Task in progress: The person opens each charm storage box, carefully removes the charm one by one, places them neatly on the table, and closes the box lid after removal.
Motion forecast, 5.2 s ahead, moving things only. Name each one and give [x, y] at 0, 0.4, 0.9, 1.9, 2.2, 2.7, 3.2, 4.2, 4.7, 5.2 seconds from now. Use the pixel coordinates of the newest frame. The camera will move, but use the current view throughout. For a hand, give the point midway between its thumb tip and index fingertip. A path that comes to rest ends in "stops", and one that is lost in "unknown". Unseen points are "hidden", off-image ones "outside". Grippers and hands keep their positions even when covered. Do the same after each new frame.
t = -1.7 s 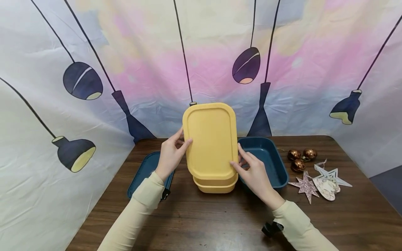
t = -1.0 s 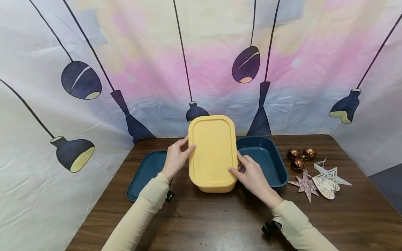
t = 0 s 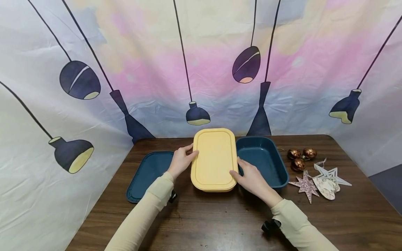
yellow box lid: [214, 159] [215, 160] [215, 162] [215, 163] [215, 162] [215, 161] [214, 162] [203, 162] stops
yellow storage box: [215, 190] [215, 190] [215, 190] [215, 190] [215, 190] [215, 190] [214, 188] [202, 189] stops
left hand: [191, 146] [192, 148] [194, 151] [193, 150] [193, 150] [193, 150] [193, 150] [182, 151] stops

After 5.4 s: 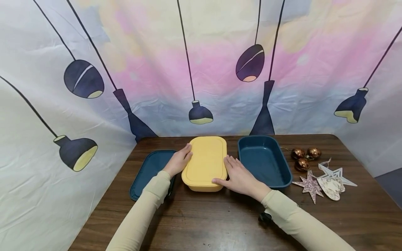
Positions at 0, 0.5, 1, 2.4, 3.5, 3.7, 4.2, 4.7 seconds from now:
dark teal box lid: [153, 174] [153, 174] [153, 174] [155, 176] [155, 181] [155, 186] [156, 192] [157, 192]
left hand: [187, 149] [187, 148] [164, 140] [127, 163] [132, 167] [132, 167] [137, 166] [138, 168]
right hand: [214, 169] [213, 169] [197, 169] [159, 202] [164, 208] [167, 210] [172, 213] [172, 212]

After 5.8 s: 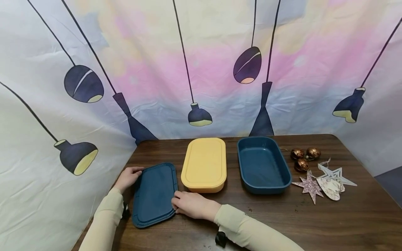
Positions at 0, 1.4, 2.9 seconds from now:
dark teal box lid: [156, 195] [142, 165] [171, 108]
left hand: [136, 171] [120, 144] [137, 128]
right hand: [171, 212] [162, 181] [200, 100]

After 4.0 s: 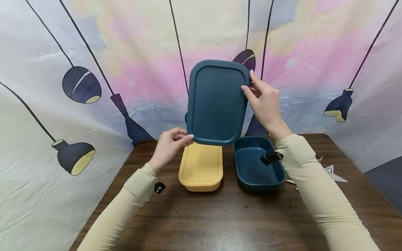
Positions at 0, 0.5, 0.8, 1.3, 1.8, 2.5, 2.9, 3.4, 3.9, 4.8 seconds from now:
dark teal box lid: [218, 102] [231, 107] [236, 115] [243, 119] [250, 128] [253, 139] [255, 145] [255, 150] [257, 154] [258, 159]
left hand: [187, 136] [201, 138] [206, 143] [213, 141] [221, 148] unknown
right hand: [241, 78] [252, 79] [255, 84] [260, 89] [261, 99] [262, 115] [260, 121] [260, 128] [261, 132] [262, 139]

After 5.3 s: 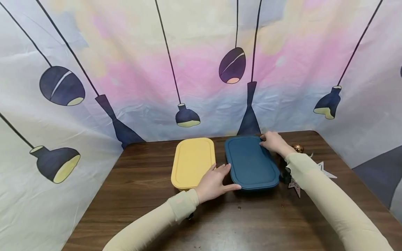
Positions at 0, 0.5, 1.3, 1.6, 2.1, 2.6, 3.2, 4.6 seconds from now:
dark teal box lid: [251, 162] [251, 161] [250, 159] [249, 159] [249, 159] [249, 159] [249, 160] [243, 160]
dark teal storage box: [256, 190] [256, 190] [256, 190] [256, 190] [256, 190] [256, 190] [248, 184] [239, 185]

